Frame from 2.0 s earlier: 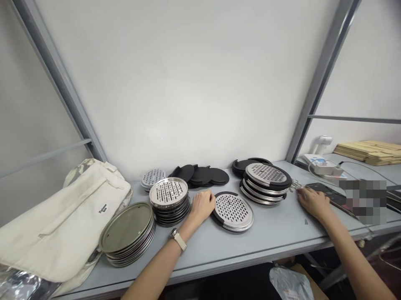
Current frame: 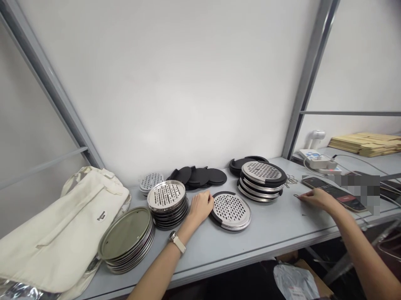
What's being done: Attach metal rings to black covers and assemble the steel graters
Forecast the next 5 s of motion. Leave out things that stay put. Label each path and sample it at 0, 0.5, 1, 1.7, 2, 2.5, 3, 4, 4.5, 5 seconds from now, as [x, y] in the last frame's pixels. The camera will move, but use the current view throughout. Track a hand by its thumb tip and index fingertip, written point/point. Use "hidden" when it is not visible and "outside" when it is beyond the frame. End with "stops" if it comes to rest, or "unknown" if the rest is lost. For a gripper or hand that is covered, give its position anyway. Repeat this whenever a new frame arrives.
small metal ring with clasp: [296, 196] [295, 194] [292, 189] [288, 183] [289, 180] [213, 192] [207, 188] stops
left hand: [210, 197]/[210, 200] [210, 197]/[210, 199] [210, 196]/[211, 200] [211, 197]/[212, 200] [209, 196]/[210, 198] [212, 193]/[213, 182] [206, 191]/[209, 191] stops

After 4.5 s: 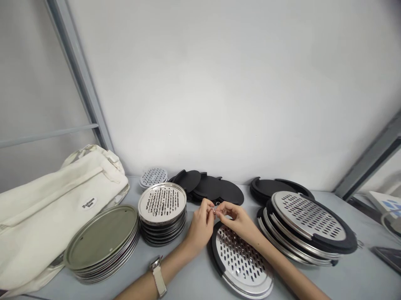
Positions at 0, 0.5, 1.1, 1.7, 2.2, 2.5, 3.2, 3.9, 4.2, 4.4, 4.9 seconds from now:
left hand: [211, 210]/[215, 210] [212, 212]/[216, 211] [216, 205]/[216, 209] [210, 202]/[209, 204] [215, 209]/[216, 211] [217, 210]/[217, 212] [216, 212]/[217, 215] [216, 210]/[218, 214] [213, 208]/[217, 210] [213, 208]/[217, 210] [219, 211]/[223, 215]
right hand: [216, 212]/[216, 216] [217, 214]/[217, 217] [216, 218]/[220, 221] [226, 214]/[224, 214] [224, 215]/[222, 216] [223, 215]/[222, 217] [222, 216]/[220, 217] [221, 212]/[221, 214] [220, 210]/[218, 211] [220, 210]/[220, 214] [220, 210]/[221, 213]

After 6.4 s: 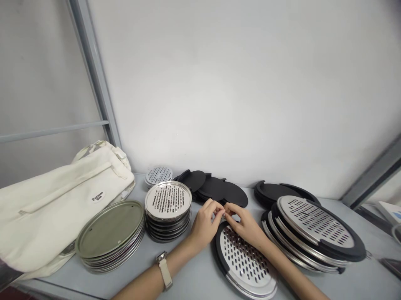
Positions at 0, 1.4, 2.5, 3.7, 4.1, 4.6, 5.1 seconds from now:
left hand: [221, 211]/[223, 215] [222, 212]/[225, 216] [226, 218]/[228, 221] [224, 210]/[222, 215] [222, 205]/[218, 210] [222, 204]/[216, 209] [221, 202]/[216, 208]

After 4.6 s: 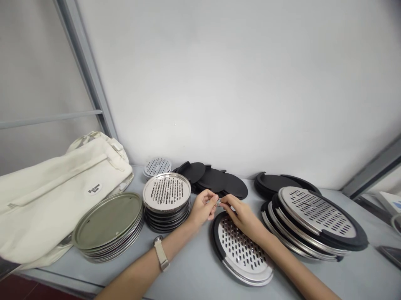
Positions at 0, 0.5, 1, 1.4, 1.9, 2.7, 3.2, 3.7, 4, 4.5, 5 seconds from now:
left hand: [222, 196]/[215, 200] [221, 194]/[215, 199] [225, 196]/[220, 200] [227, 198]/[225, 202] [226, 199]/[225, 201] [227, 199]/[223, 204] [229, 201]/[223, 206] [229, 202]/[223, 208] [228, 201]/[221, 208] [224, 196]/[220, 205] [223, 197]/[222, 203]
right hand: [223, 204]/[222, 209] [222, 202]/[223, 211] [227, 195]/[229, 212] [227, 195]/[232, 213] [226, 196]/[231, 213] [224, 198]/[228, 213] [223, 200]/[228, 215] [222, 201]/[229, 216] [223, 200]/[228, 214] [220, 205]/[223, 209] [224, 198]/[225, 209]

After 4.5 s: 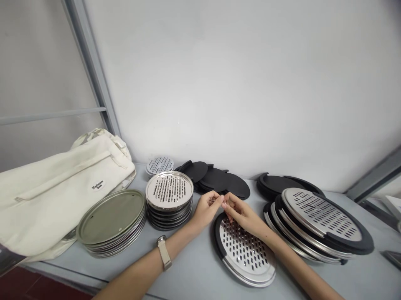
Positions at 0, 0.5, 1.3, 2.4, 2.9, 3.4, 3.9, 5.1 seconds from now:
right hand: [223, 204]/[225, 208] [227, 197]/[228, 209] [227, 203]/[230, 213] [228, 201]/[231, 210] [226, 203]/[228, 210] stops

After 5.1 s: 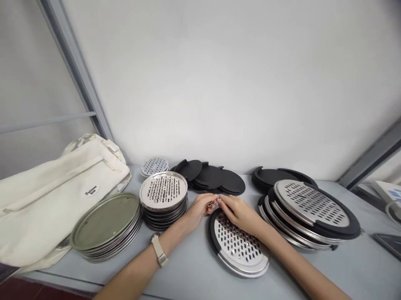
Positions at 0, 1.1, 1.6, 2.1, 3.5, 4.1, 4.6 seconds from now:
round steel grater with black cover: [239, 242] [239, 242] [239, 242] [239, 242] [239, 242] [241, 238] [221, 205]
small metal ring with clasp: [217, 198] [219, 198] [217, 198] [216, 196] [216, 202] [225, 187] [237, 179]
left hand: [219, 196]/[215, 204] [222, 198]/[214, 206] [215, 196]/[207, 203] [211, 195]/[204, 201] [217, 194]/[213, 198] [228, 213]/[222, 217] [219, 196]/[217, 192]
right hand: [219, 202]/[222, 210] [221, 199]/[226, 207] [219, 202]/[227, 209] [224, 197]/[231, 205] [218, 200]/[221, 205] [227, 188]/[228, 193] [241, 185]/[239, 185]

